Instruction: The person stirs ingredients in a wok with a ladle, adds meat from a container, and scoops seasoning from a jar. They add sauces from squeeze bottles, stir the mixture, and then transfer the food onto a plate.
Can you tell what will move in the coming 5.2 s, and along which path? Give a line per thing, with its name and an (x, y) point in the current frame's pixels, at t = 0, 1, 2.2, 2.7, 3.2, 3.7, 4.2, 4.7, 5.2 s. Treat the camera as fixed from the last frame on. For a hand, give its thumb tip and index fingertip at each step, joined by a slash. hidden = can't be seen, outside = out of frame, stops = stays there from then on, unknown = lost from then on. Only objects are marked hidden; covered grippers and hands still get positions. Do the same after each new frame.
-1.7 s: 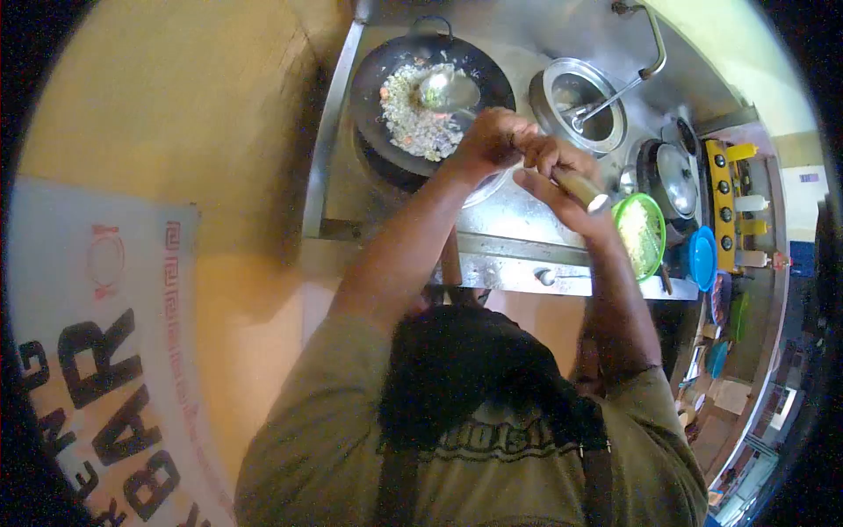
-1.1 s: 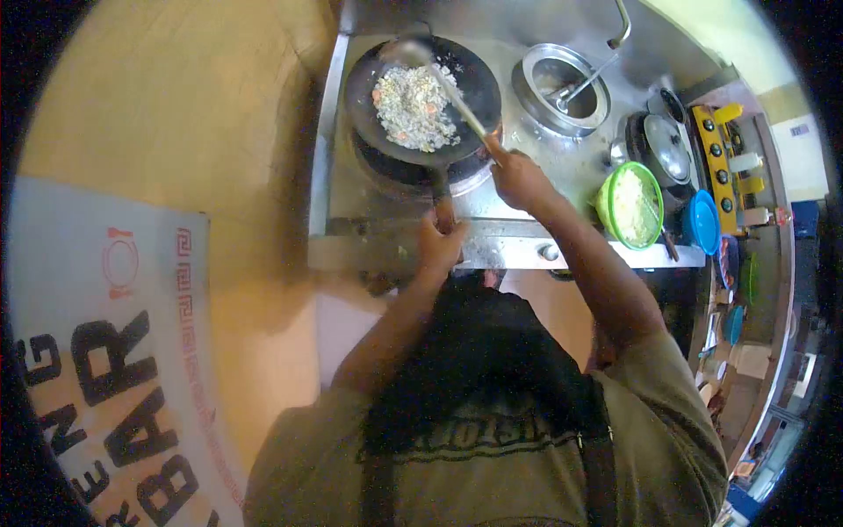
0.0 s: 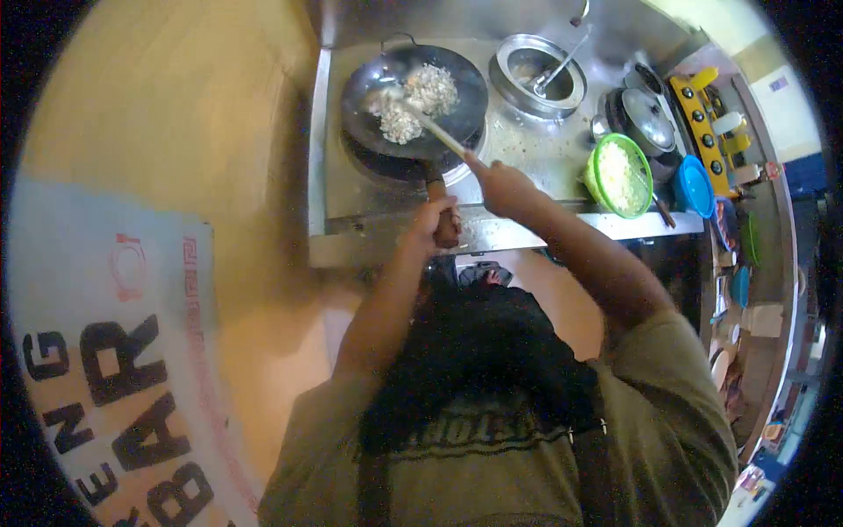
long-handled metal ladle: (445, 138) (445, 113) (487, 122) (448, 129) (445, 101) (454, 121) (451, 126) (457, 124) (448, 105)
left hand: (453, 195)/(450, 205) (448, 203)/(446, 210) (466, 197)/(463, 205) (427, 212)/(445, 213) (428, 253)/(441, 253) (444, 270)/(452, 275) (437, 196)/(449, 196) (437, 196)/(446, 197) (440, 194)/(443, 201)
right hand: (491, 181)/(471, 148) (485, 149)/(476, 120) (546, 155)/(526, 131) (477, 149)/(471, 143) (491, 135)/(485, 117) (489, 146)/(486, 136) (484, 150)/(472, 128) (484, 146)/(479, 135) (494, 140)/(477, 114)

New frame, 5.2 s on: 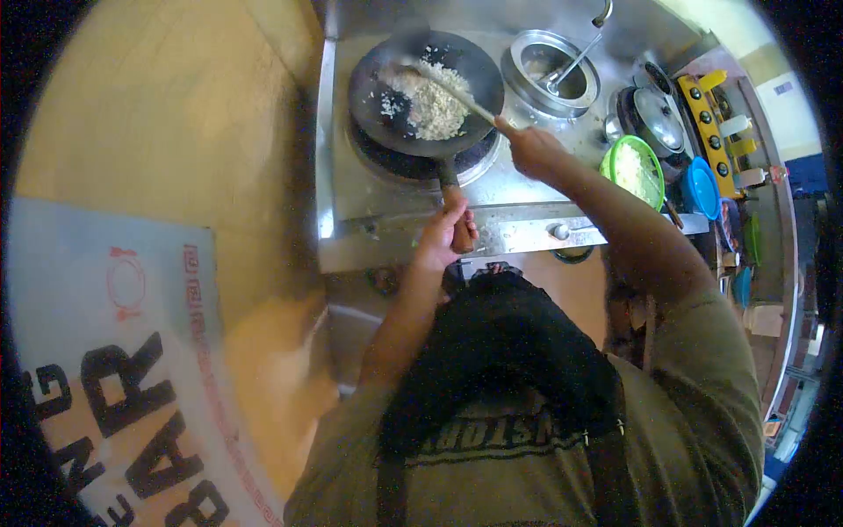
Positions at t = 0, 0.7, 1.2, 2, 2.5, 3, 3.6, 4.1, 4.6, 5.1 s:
long-handled metal ladle: (470, 104) (479, 109) (520, 148) (484, 138) hidden hidden hidden hidden hidden hidden
left hand: (461, 198)/(463, 205) (479, 203)/(476, 209) (502, 209)/(499, 215) (471, 205)/(472, 218) (505, 364)/(501, 342) (502, 522)/(510, 518) (494, 475)/(497, 465) (465, 374)/(463, 363) (516, 386)/(510, 381) (590, 469)/(588, 463)
right hand: (518, 142)/(501, 115) (534, 151)/(514, 123) (580, 183)/(556, 147) (523, 192)/(510, 166) (664, 523)/(656, 494) (484, 475)/(488, 469) outside outside outside outside

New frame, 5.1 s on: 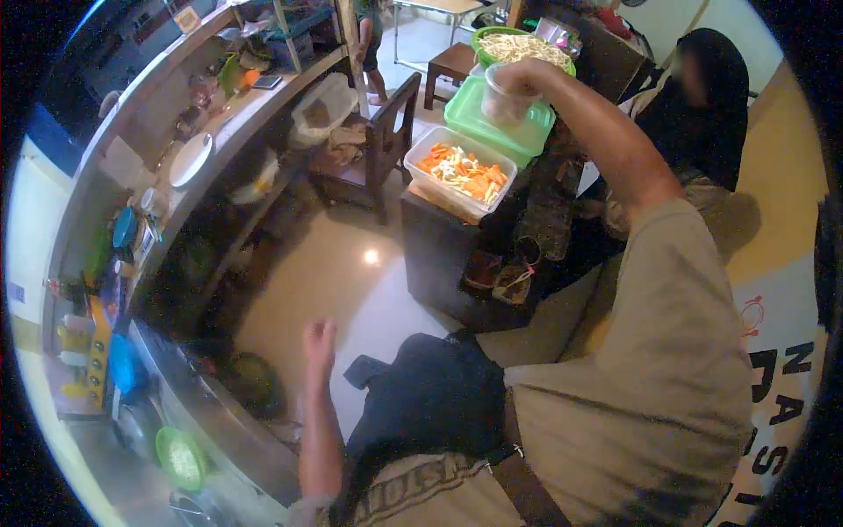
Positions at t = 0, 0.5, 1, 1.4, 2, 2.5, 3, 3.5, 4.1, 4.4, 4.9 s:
clear plastic meat container: (507, 95) (499, 98) (443, 83) (228, 385) (212, 514) outside outside outside outside (211, 522) (135, 401)
handful of pink raw meat: (504, 109) (494, 112) (439, 100) (313, 317) (239, 522) outside outside stops
left hand: (332, 319)/(332, 322) (498, 129)/(474, 82) (482, 127)/(415, 59) (258, 373)/(222, 370) (205, 508)/(198, 509) outside outside outside outside (213, 502)/(202, 516) (168, 453)/(161, 463)
right hand: (492, 102)/(489, 107) (497, 111)/(499, 105) (454, 108)/(449, 107) (251, 396)/(241, 397) (210, 516)/(208, 514) outside outside outside outside (198, 517)/(199, 515) (141, 405)/(132, 402)

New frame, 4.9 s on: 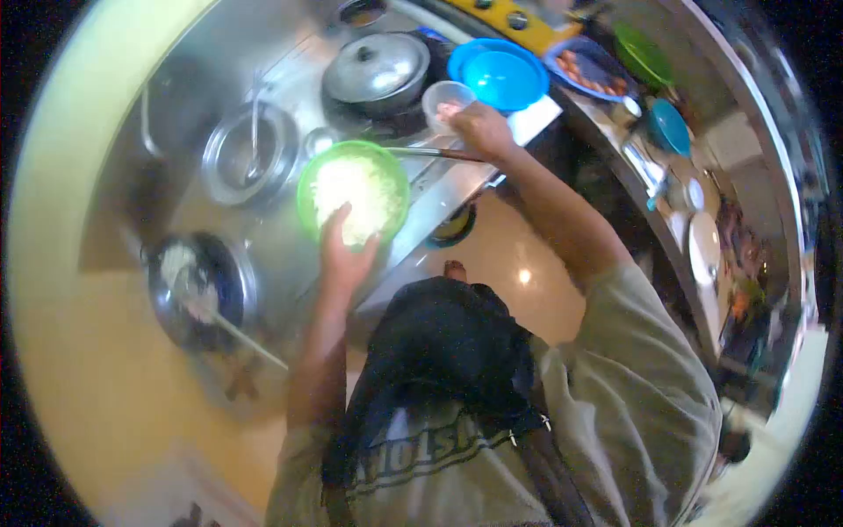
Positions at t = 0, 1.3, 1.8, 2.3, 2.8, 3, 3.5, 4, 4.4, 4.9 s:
long-handled metal ladle: (237, 333) (192, 313) (197, 351) (237, 331) hidden hidden hidden hidden hidden hidden
clear plastic meat container: (449, 107) (456, 126) stops
clear jar of white seasoning: (688, 195) (688, 195) (688, 195) (688, 195) (692, 203) (681, 195) (675, 228) (663, 230) (628, 224) (563, 183)
translucent jar lid: (694, 194) (694, 194) (694, 194) (694, 194) (701, 201) (690, 190) (699, 225) (687, 232) (695, 214) hidden
left hand: (377, 236)/(349, 205) (315, 375)/(320, 370) (309, 410)/(318, 405) (306, 420)/(311, 413) (393, 326)/(384, 316) (519, 250)/(506, 239) (680, 203)/(687, 218) (672, 211)/(676, 232) (646, 196)/(652, 218) (574, 150)/(591, 154)
right hand: (451, 144)/(455, 119) (217, 326)/(199, 310) (214, 368)/(204, 348) (252, 347)/(254, 340) (682, 198)/(701, 204) (684, 198)/(702, 188) (703, 237)/(706, 210) (690, 256)/(692, 228) (695, 217)/(707, 207) (661, 209)/(662, 207)

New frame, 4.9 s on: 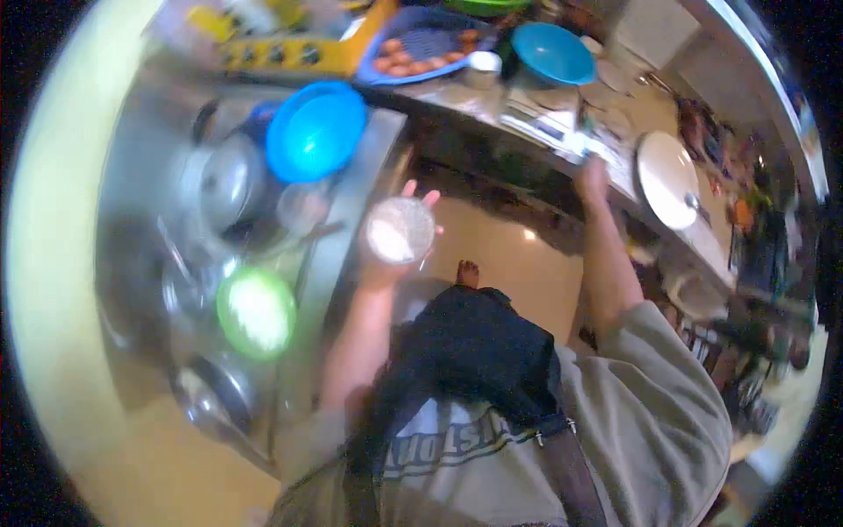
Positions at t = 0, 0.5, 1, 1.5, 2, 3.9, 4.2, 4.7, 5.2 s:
clear jar of white seasoning: (399, 232) (196, 476) (194, 506) (187, 493) (198, 489) (208, 479) (205, 461) (489, 232) (629, 143)
translucent jar lid: hidden hidden hidden hidden hidden hidden hidden (634, 127) (647, 143)
teal plastic spoon: (585, 142) (241, 395) (225, 434) (214, 429) (185, 375) (228, 374) (312, 309) (569, 132) (569, 132)
left hand: (374, 205)/(412, 183) (217, 398)/(219, 372) (213, 465)/(206, 449) (207, 457)/(201, 442) (221, 473)/(214, 458) (227, 467)/(221, 456) (207, 453)/(205, 429) (401, 220)/(439, 209) (588, 132)/(603, 142)
right hand: (586, 161)/(588, 156) (251, 414)/(231, 413) (216, 450)/(216, 448) (203, 446)/(203, 445) (183, 390)/(181, 390) (221, 393)/(219, 389) (325, 347)/(312, 331) (616, 136)/(623, 123) (644, 146)/(642, 129)

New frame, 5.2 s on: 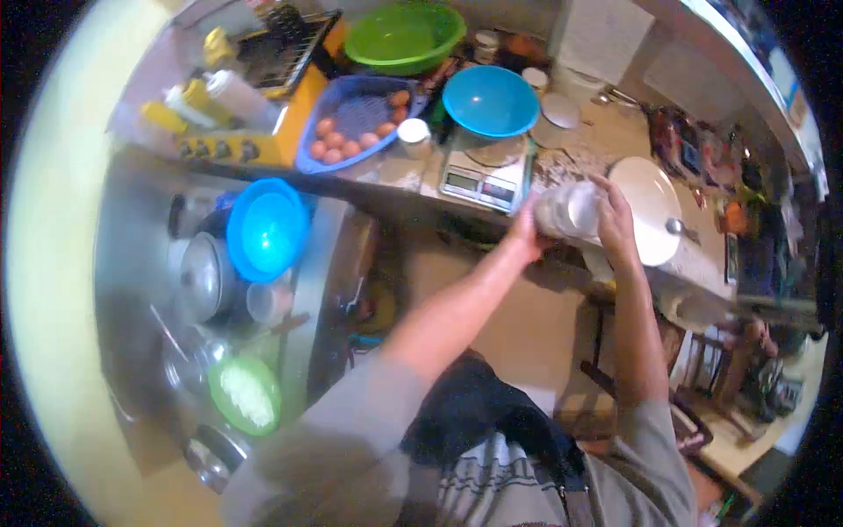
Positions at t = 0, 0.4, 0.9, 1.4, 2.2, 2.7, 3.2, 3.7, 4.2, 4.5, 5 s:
long-handled metal ladle: (244, 489) (244, 489) (244, 489) (242, 491) (225, 508) (228, 497) (226, 489) (215, 483) (214, 502) (213, 481) (224, 493)
clear jar of white seasoning: (564, 212) (567, 183) (553, 231) hidden hidden hidden hidden hidden hidden hidden hidden
translucent jar lid: (586, 208) (582, 176) (553, 222) hidden hidden hidden hidden hidden hidden hidden hidden
left hand: (534, 187)/(555, 192) (566, 179)/(559, 195) (352, 425)/(359, 423) (320, 510)/(325, 503) (253, 511)/(257, 512) (260, 502)/(262, 502) (258, 505)/(261, 504) (258, 503)/(262, 503) (252, 511)/(256, 513) (257, 506)/(260, 506) (264, 507)/(264, 506)
right hand: (597, 194)/(595, 172) (568, 181)/(586, 149) (424, 217)/(427, 183) (258, 506)/(257, 498) (237, 525)/(225, 513) (234, 511)/(230, 500) (234, 500)/(226, 493) (232, 493)/(222, 487) (215, 510)/(209, 507) (221, 492)/(212, 485) (238, 505)/(228, 498)

